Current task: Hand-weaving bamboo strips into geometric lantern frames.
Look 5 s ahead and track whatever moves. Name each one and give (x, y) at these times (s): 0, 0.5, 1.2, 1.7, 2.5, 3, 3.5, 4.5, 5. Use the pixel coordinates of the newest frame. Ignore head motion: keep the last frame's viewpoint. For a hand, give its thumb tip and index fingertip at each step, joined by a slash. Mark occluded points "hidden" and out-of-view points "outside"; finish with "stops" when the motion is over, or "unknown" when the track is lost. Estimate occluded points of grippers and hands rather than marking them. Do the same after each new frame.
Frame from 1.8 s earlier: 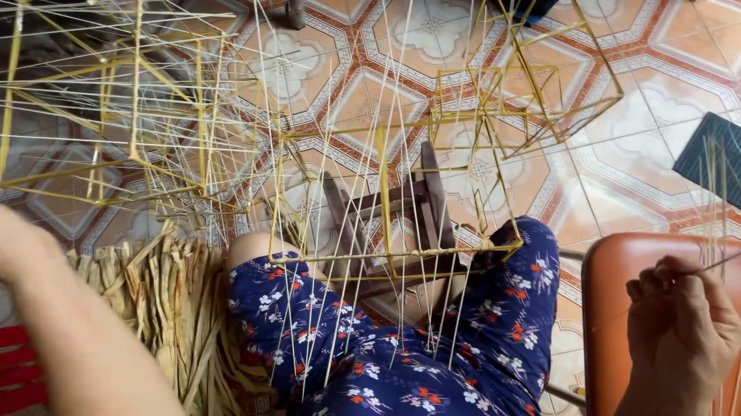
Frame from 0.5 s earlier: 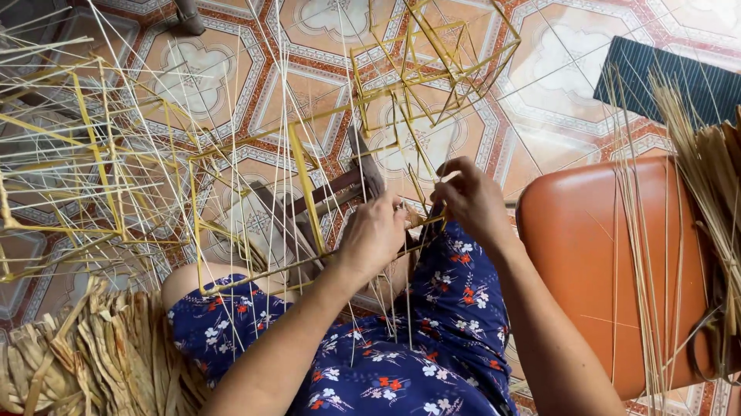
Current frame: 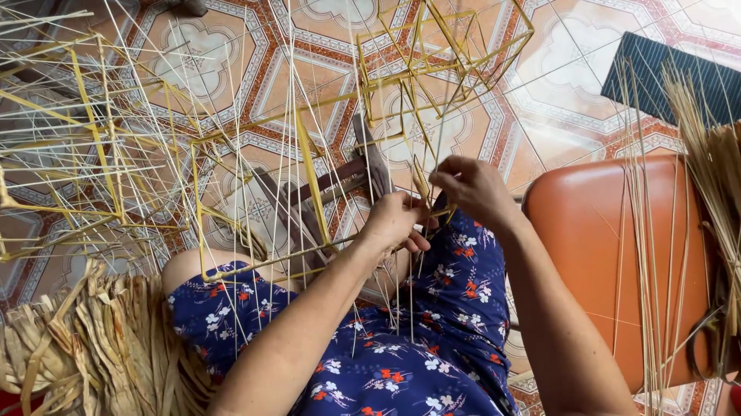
flat dried fiber binding strip: (419, 179) (414, 168) (397, 166) (423, 207) (426, 172) (440, 219) (463, 207) (424, 168) (418, 163)
thin bamboo stick: hidden hidden hidden hidden hidden hidden hidden (610, 267) (643, 202)
left hand: (425, 207)/(426, 209) (424, 195)/(424, 196) (417, 197)/(415, 193) (416, 203)/(431, 203) (428, 198)/(418, 198) (422, 202)/(427, 212) (424, 216)/(421, 197) (433, 199)/(433, 208) (428, 197)/(424, 202)
right hand: (434, 177)/(435, 183) (428, 158)/(429, 164) (449, 170)/(444, 177) (412, 215)/(413, 194) (480, 181)/(459, 197) (453, 221)/(446, 225) (495, 202)/(487, 219) (600, 293)/(619, 298) (688, 207)/(686, 218)

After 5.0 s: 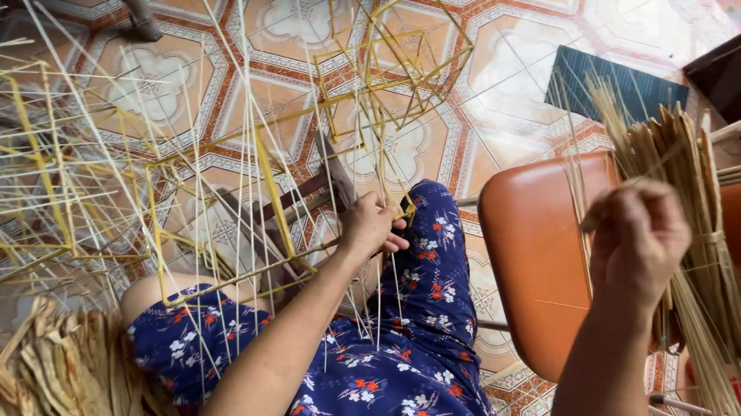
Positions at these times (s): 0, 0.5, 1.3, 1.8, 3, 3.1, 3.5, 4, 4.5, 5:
flat dried fiber binding strip: (381, 173) (382, 173) (383, 175) (384, 175) (377, 176) (385, 186) (420, 220) (401, 187) (422, 222) (423, 186)
thin bamboo stick: (585, 196) (523, 73) (389, 219) (390, 224) (397, 221) (398, 223) (390, 225) stops
left hand: (393, 206)/(391, 211) (394, 204)/(393, 210) (393, 203)/(394, 203) (396, 203)/(396, 204) (385, 209)/(392, 199) (390, 204)/(397, 206) (394, 198)/(398, 203) (413, 206)/(408, 204) (406, 207)/(405, 219) (407, 211)/(399, 191)
right hand: (623, 198)/(623, 208) (535, 72)/(535, 76) (416, 131)/(415, 135) (402, 180)/(402, 181) (383, 223)/(388, 219) (382, 223)/(380, 224) (433, 220)/(430, 228) (422, 180)/(399, 180) (429, 231)/(422, 236) (439, 178)/(431, 194)

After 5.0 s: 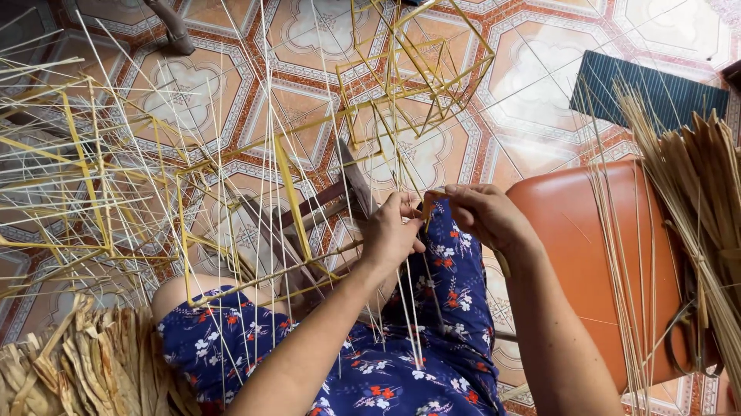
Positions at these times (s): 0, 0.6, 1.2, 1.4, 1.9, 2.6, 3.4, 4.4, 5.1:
flat dried fiber binding strip: (438, 193) (402, 165) (432, 228) (440, 221) (440, 178) (426, 180) (427, 237) (452, 216) (448, 203)
left hand: (421, 218)/(413, 198) (424, 219)/(417, 217) (418, 211)/(419, 222) (414, 203)/(414, 204) (416, 207)/(410, 217) (419, 204)/(415, 212) (434, 213)/(433, 206) (435, 205)/(433, 203) (427, 215)/(432, 210)
right hand: (453, 185)/(446, 201) (454, 213)/(445, 216) (440, 234)/(434, 231) (458, 218)/(456, 228) (475, 150)/(474, 149) (445, 201)/(442, 200) (436, 244)/(444, 241) (468, 214)/(468, 213) (483, 187)/(480, 186)

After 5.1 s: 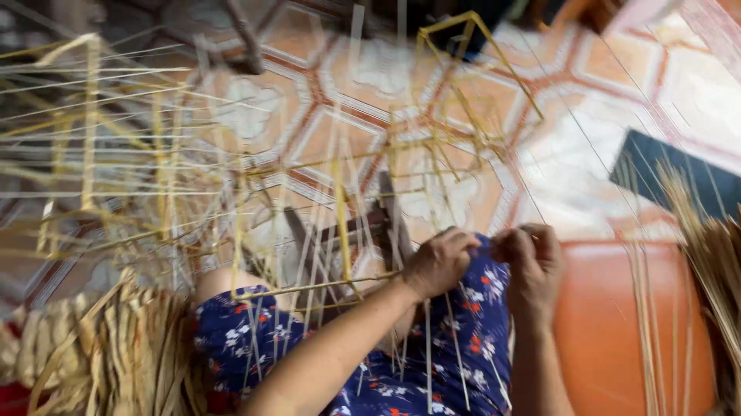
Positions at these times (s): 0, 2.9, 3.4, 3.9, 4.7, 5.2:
yellow wire frame with bamboo spokes: (342, 220) (300, 200) stops
small bunch of thin bamboo sticks: (644, 318) (644, 318) (690, 349) (710, 337) (613, 290) (490, 179)
right hand: (523, 231)/(520, 230) (627, 325)/(624, 311) (635, 376)/(670, 383) (660, 371)/(653, 371) (553, 318)/(547, 306) (557, 363)/(541, 357)

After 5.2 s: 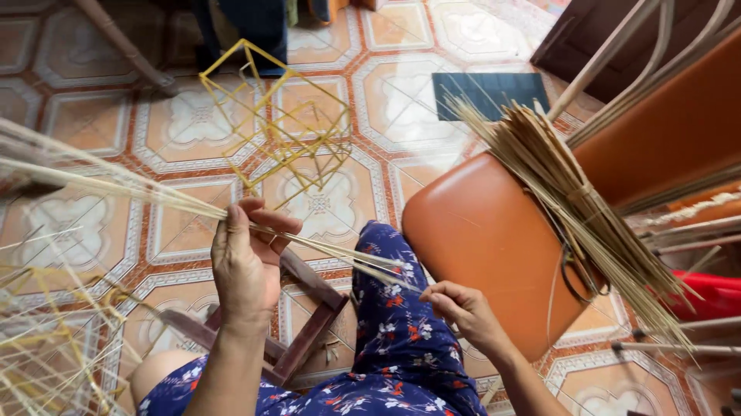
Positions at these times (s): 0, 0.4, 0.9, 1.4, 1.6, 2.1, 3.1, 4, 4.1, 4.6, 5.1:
small bunch of thin bamboo sticks: (214, 213) (61, 251) (156, 296) (449, 254) (237, 176) (438, 304) (351, 268) (229, 214) (239, 208) (174, 227) (148, 238)
fine bamboo slivers: (394, 281) (388, 280) (482, 267) (482, 260) (482, 262) (487, 251) (527, 256) (516, 210) (513, 214) (498, 232) (498, 232)
left hand: (230, 209)/(258, 204) (40, 240)/(67, 231) (183, 275)/(187, 255) (355, 307)/(356, 306) (298, 259)/(307, 267) (360, 333)/(362, 330) (323, 291)/(339, 306) (264, 293)/(281, 283) (279, 292)/(298, 282) (220, 274)/(243, 280) (189, 269)/(206, 260)
right hand: (436, 296)/(424, 298) (484, 290)/(474, 294) (558, 301)/(550, 305) (545, 301)/(536, 303) (544, 300)/(531, 300) (538, 290)/(527, 290) (586, 232)/(572, 233) (559, 205)/(555, 204) (465, 225)/(461, 220) (421, 293)/(417, 293) (490, 289)/(481, 294)

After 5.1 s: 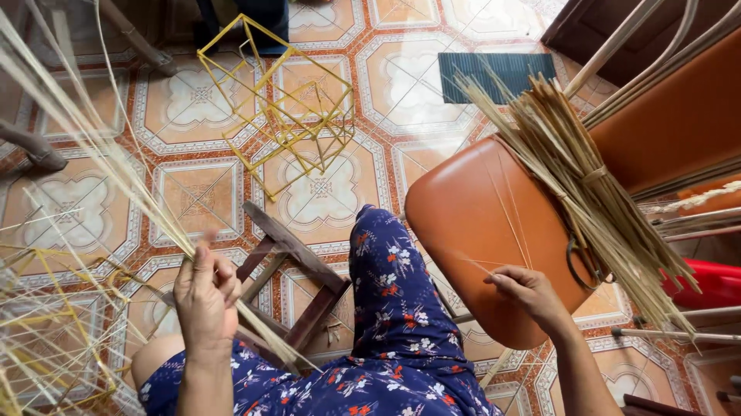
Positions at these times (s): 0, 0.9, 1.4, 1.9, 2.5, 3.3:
small bunch of thin bamboo sticks: (156, 214) (158, 219) (170, 239) (227, 204) (321, 201) (263, 221)
fine bamboo slivers: (512, 214) (512, 219) (531, 243) hidden hidden hidden
left hand: (197, 247)/(214, 239) (206, 260)/(230, 256) (219, 291)/(243, 288) (229, 297)/(254, 298) (281, 303)/(274, 269) (280, 293)/(285, 288)
right hand: (497, 279)/(488, 284) (513, 233)/(519, 222) (538, 217)/(535, 219) (487, 222)/(482, 223) (302, 291)/(299, 300) (300, 288)/(305, 290)

